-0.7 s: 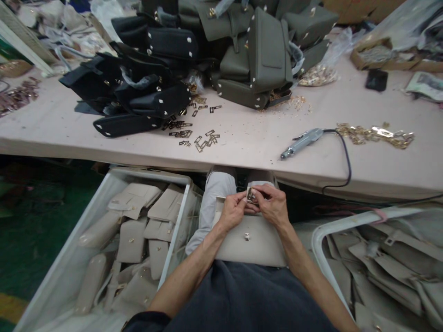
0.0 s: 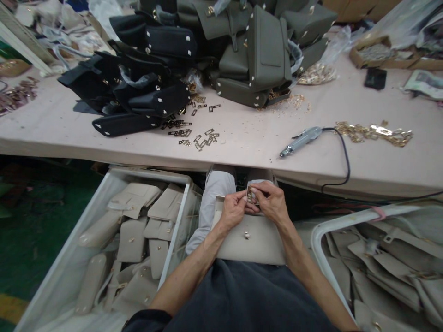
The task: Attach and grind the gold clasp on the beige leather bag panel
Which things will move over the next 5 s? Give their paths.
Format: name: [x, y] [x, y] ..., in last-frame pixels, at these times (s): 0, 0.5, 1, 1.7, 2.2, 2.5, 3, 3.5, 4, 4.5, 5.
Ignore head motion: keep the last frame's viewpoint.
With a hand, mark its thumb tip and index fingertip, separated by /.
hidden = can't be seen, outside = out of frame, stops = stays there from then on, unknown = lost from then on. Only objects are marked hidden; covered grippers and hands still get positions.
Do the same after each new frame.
left hand: [253, 196]/[256, 192] [254, 198]/[256, 198] [254, 200]/[257, 203] [256, 204]/[258, 198] [254, 203]/[257, 197] [252, 200]/[255, 197] [250, 202]/[255, 199] [251, 201]/[254, 200] [251, 198]/[253, 193] stops
right hand: [254, 189]/[250, 187] [254, 195]/[246, 189] [255, 197]/[247, 191] [256, 200]/[248, 193] [255, 198]/[247, 192] stops

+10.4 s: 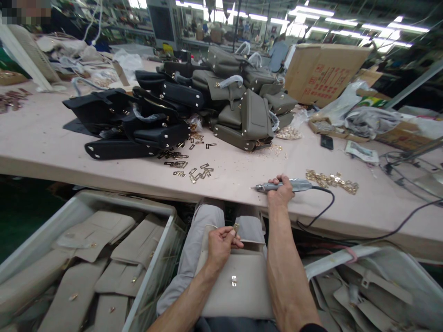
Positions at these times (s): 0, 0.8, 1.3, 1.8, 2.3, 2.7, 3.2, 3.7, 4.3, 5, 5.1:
grey corded electric screwdriver: [284, 186] [286, 187] [289, 188] [291, 188] [292, 189] [294, 190] [296, 192] [297, 192] [302, 193] stops
right hand: [282, 175]/[285, 179] [285, 176]/[289, 181] [289, 178]/[293, 182] [290, 177]/[293, 182] [290, 179]/[296, 184] [293, 180]/[298, 185] [295, 182]/[300, 186] [297, 183]/[302, 188] [300, 184]/[306, 188] stops

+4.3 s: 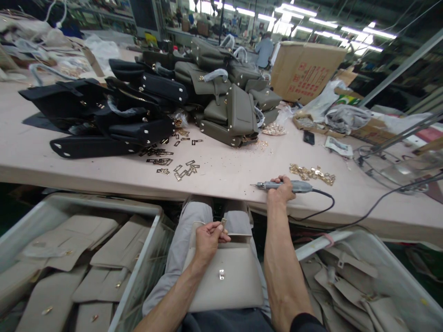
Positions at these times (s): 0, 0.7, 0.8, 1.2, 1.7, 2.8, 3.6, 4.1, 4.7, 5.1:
grey corded electric screwdriver: [284, 186] [284, 186] [284, 186] [285, 186] [274, 207] [248, 209] [239, 207] [299, 191] [268, 171] [267, 170]
right hand: [283, 178]/[288, 182] [283, 177]/[289, 182] [283, 177]/[289, 183] [284, 176]/[289, 181] [265, 194]/[270, 197] [230, 202]/[234, 203] [221, 206]/[224, 206] [294, 180]/[297, 183] [267, 163]/[272, 165] [266, 162]/[270, 166]

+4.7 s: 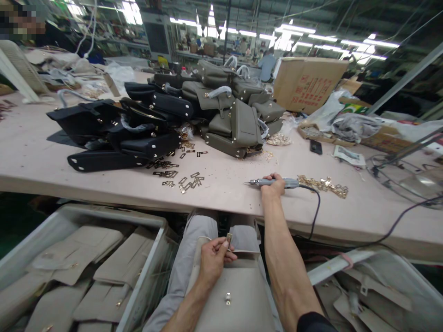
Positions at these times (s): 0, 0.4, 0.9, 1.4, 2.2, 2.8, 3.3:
grey corded electric screwdriver: [274, 183] [273, 182] [273, 182] [275, 184] [275, 183] [279, 191] [271, 230]
right hand: [273, 174]/[278, 177] [272, 173]/[277, 177] [272, 173]/[276, 177] [273, 175]/[277, 178] [272, 175]/[277, 178] [277, 180]/[281, 184] [261, 219]/[267, 219]

